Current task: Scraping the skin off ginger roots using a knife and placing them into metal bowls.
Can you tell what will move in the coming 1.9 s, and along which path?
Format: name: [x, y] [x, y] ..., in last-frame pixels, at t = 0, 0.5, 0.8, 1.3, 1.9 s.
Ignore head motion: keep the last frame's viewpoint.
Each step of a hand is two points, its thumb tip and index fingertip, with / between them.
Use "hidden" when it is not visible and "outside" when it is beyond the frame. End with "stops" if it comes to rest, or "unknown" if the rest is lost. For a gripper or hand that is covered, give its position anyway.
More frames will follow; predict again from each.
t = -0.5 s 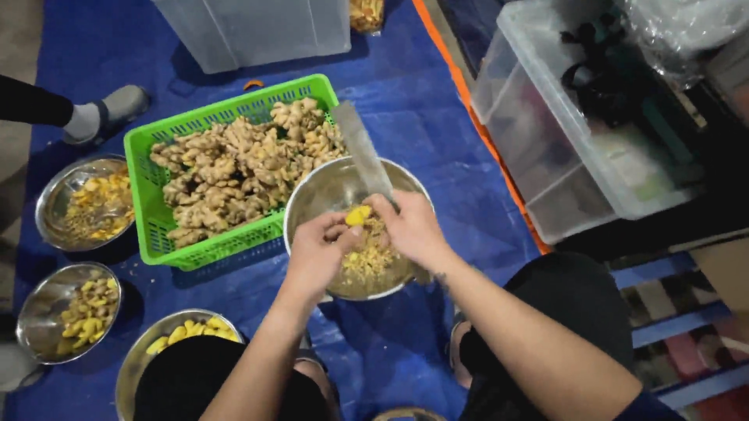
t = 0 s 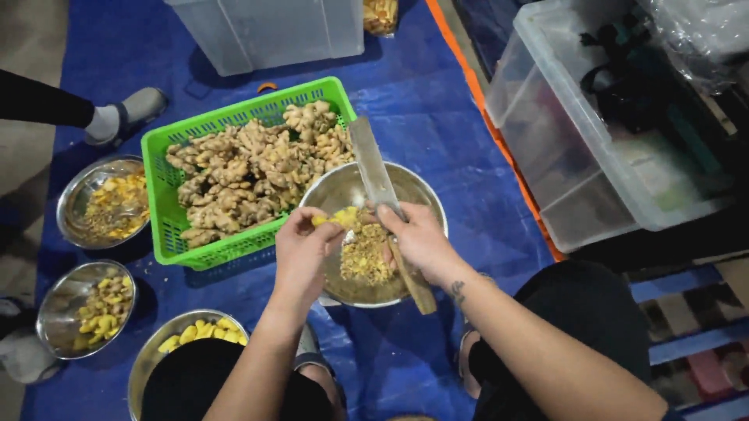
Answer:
wooden-handled knife: [387, 207] [380, 212] [379, 209] [392, 201] [390, 225]
peeled yellow ginger piece: [343, 219] [353, 216] [354, 218] [368, 220] hidden
left hand: [341, 227]/[327, 217] [363, 227]/[348, 221] [363, 232]/[349, 220] [375, 231]/[362, 222] [332, 282]/[337, 284]
right hand: [379, 200]/[367, 210] [372, 212]/[365, 231] [373, 210]/[368, 227] [384, 214]/[390, 235] [395, 252]/[388, 219]

